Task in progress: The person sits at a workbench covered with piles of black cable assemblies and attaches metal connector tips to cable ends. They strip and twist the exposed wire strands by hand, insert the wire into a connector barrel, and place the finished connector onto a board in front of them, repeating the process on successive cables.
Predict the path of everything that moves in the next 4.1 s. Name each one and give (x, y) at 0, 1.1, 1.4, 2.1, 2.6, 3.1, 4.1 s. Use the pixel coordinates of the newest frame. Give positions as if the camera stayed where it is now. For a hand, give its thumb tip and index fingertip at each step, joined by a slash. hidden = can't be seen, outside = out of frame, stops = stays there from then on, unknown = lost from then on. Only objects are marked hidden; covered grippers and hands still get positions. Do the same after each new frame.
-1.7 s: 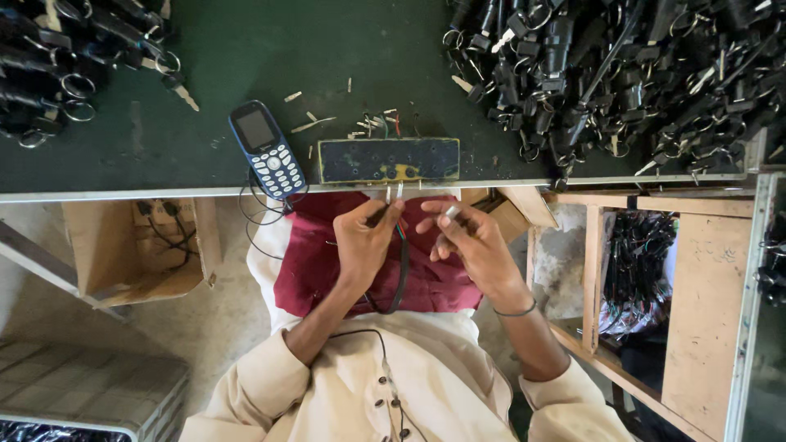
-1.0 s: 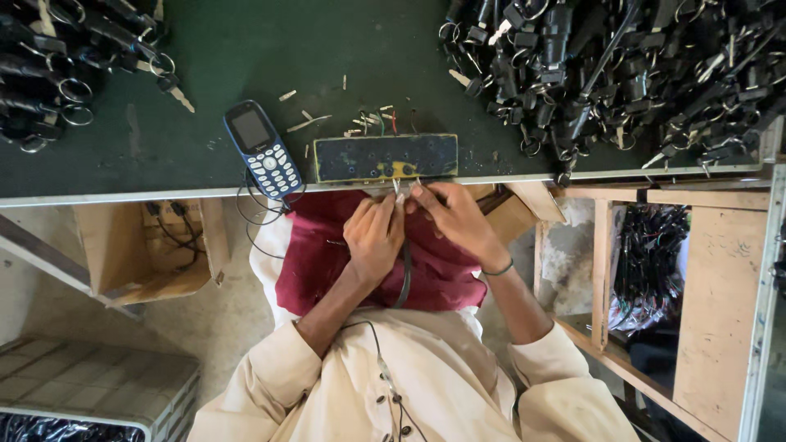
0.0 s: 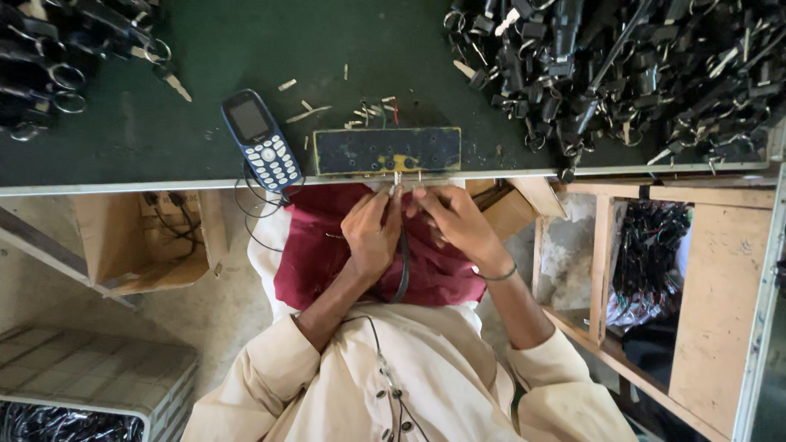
black ignition switch cable with keys: (404, 265) (407, 265) (406, 265) (400, 266) (390, 262) stops
left hand: (398, 194)/(393, 189) (385, 192)/(382, 195) (386, 193)/(381, 199) (373, 188)/(369, 205) (375, 177)/(369, 194) (380, 190)/(395, 201) (382, 186)/(398, 202)
right hand: (418, 187)/(411, 213) (409, 186)/(404, 189) (408, 186)/(405, 193) (406, 185)/(401, 189) (405, 190)/(401, 199) (417, 195)/(412, 204) (378, 256)/(374, 252)

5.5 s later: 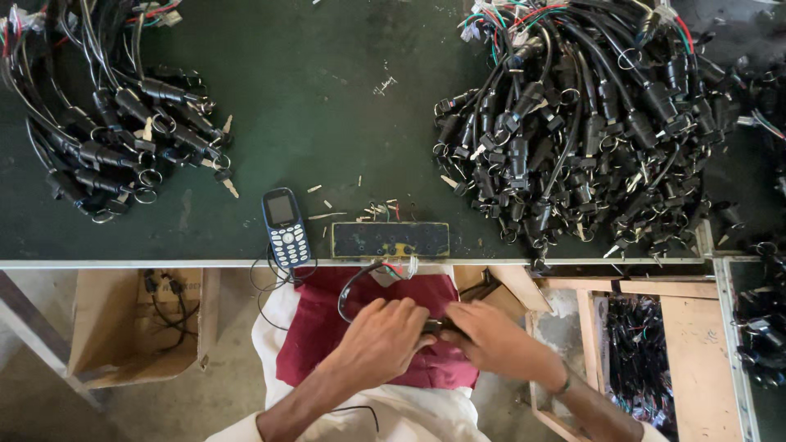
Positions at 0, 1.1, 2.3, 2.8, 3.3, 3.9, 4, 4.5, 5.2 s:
black ignition switch cable with keys: (424, 325) (408, 305) (136, 150) stops
black ignition switch cable with keys: hidden hidden hidden hidden hidden (410, 292) (414, 293) (415, 289) (384, 295)
left hand: (432, 340)/(417, 322) (419, 320)/(410, 294) (143, 175)/(114, 114) (377, 310)/(391, 287) (431, 344)/(426, 295) (419, 269)/(432, 282) (421, 278)/(439, 283) (417, 277)/(436, 287) (390, 282)/(404, 283)
right hand: (454, 340)/(449, 323) (462, 290)/(457, 281) (583, 187)/(570, 190) unknown

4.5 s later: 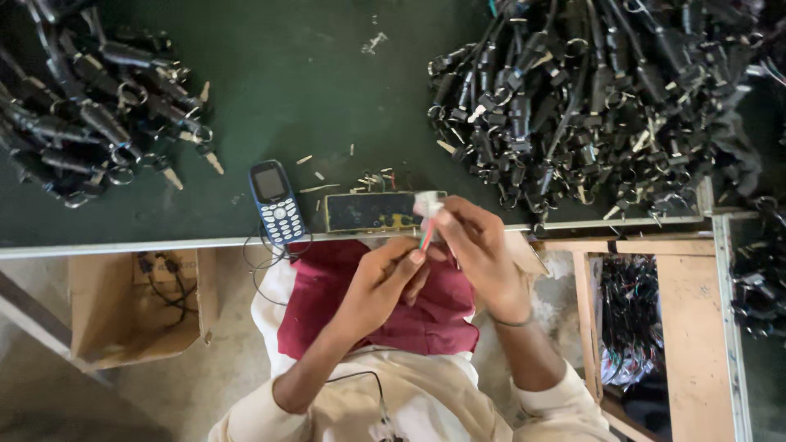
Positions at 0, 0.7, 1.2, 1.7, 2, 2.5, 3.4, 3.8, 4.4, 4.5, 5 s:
black ignition switch cable with keys: (415, 260) (383, 268) (397, 272) (393, 275) (392, 275) (398, 281) (399, 284) (396, 294) (397, 299) (394, 303) (404, 302)
left hand: (417, 248)/(436, 258) (388, 255)/(403, 255) (408, 275)/(403, 262) (408, 270)/(406, 265) (405, 271)/(405, 269) (416, 276)/(415, 274) (411, 278)/(410, 271) (411, 281)/(410, 278) (405, 277)/(405, 274) (399, 271)/(400, 271) (399, 257)/(393, 269)
right hand: (445, 215)/(432, 221) (437, 246)/(424, 242) (417, 250)/(411, 247) (413, 249)/(405, 246) (412, 260)/(411, 261) (417, 262)/(414, 267) (420, 259)/(413, 259) (416, 273)/(417, 272) (414, 268)/(412, 266) (421, 264)/(413, 248) (439, 260)/(428, 264)

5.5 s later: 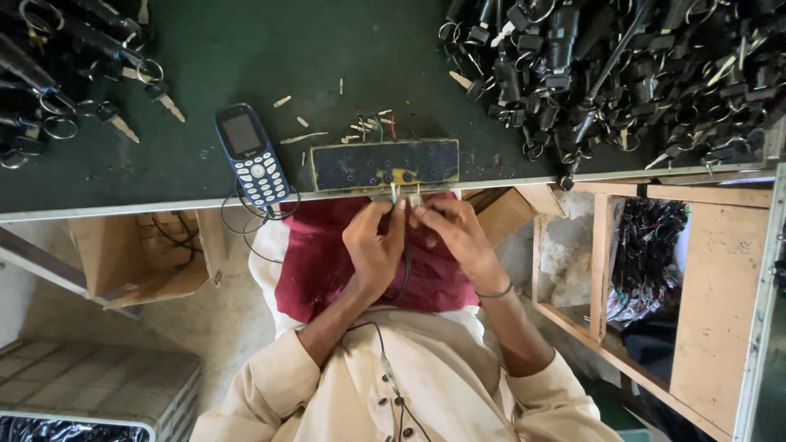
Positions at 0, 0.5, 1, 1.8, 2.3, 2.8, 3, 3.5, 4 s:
black ignition switch cable with keys: (407, 264) (405, 264) (406, 264) (399, 262) (398, 265) (394, 263) (395, 258) (420, 248) (436, 250)
left hand: (401, 204)/(395, 211) (400, 202)/(394, 208) (398, 200)/(392, 201) (386, 204)/(383, 208) (374, 210)/(369, 219) (376, 196)/(377, 207) (377, 197)/(381, 215) (369, 246)/(375, 235) (414, 264)/(418, 246)
right hand: (423, 214)/(417, 224) (427, 213)/(419, 213) (419, 199)/(410, 205) (409, 199)/(404, 198) (394, 203)/(393, 200) (407, 246)/(394, 234) (386, 259)/(372, 248) (451, 261)/(445, 247) (476, 266)/(464, 243)

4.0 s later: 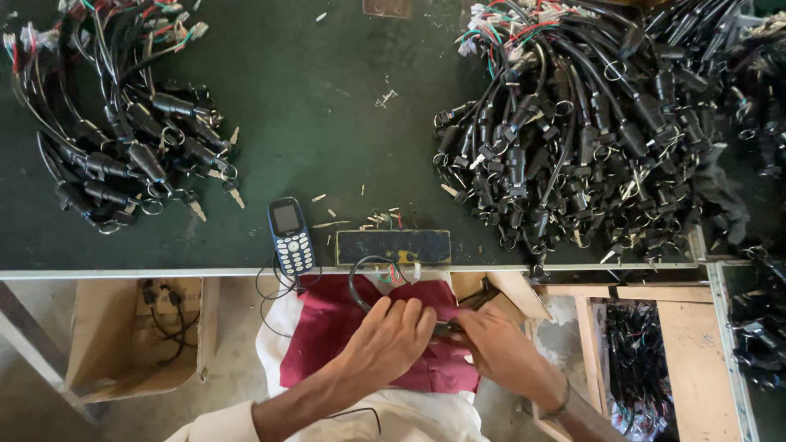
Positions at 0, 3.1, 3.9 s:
left hand: (414, 336)/(417, 319) (378, 312)/(396, 299) (403, 310)/(400, 279)
right hand: (469, 346)/(457, 323) (715, 46)/(764, 34) (410, 287)/(402, 287)

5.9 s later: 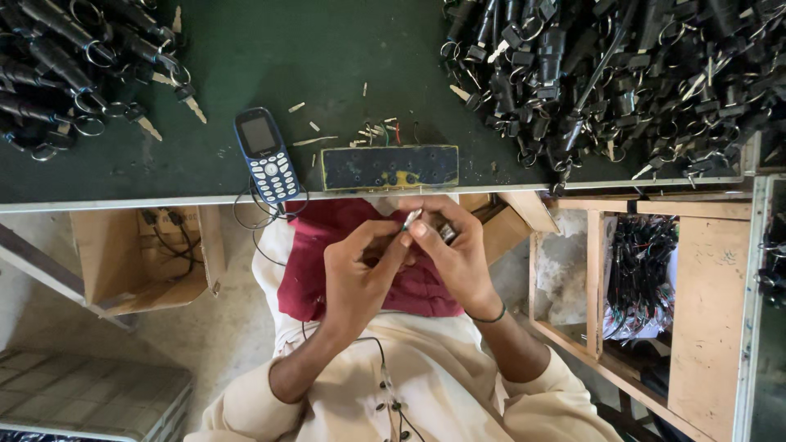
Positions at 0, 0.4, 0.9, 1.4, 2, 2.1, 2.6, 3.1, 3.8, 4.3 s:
black ignition switch cable with keys: (399, 239) (393, 243) (391, 245) (399, 246) (399, 252) (386, 275) (396, 278) (400, 275) stops
left hand: (404, 237)/(404, 233) (402, 236)/(406, 227) (400, 238)/(402, 235) (409, 240)/(413, 237) (401, 241)/(403, 248) (396, 231)/(398, 237) (397, 213)/(390, 225) (398, 213)/(394, 226) (402, 215)/(399, 205) (392, 210)/(389, 212)
right hand: (419, 220)/(406, 211) (423, 215)/(403, 219) (410, 228)/(407, 233) (427, 221)/(415, 220) (421, 236)/(415, 224) (426, 239)/(416, 214) (446, 220)/(433, 225) (441, 220)/(430, 228) (417, 209)/(419, 231) (407, 209)/(400, 213)

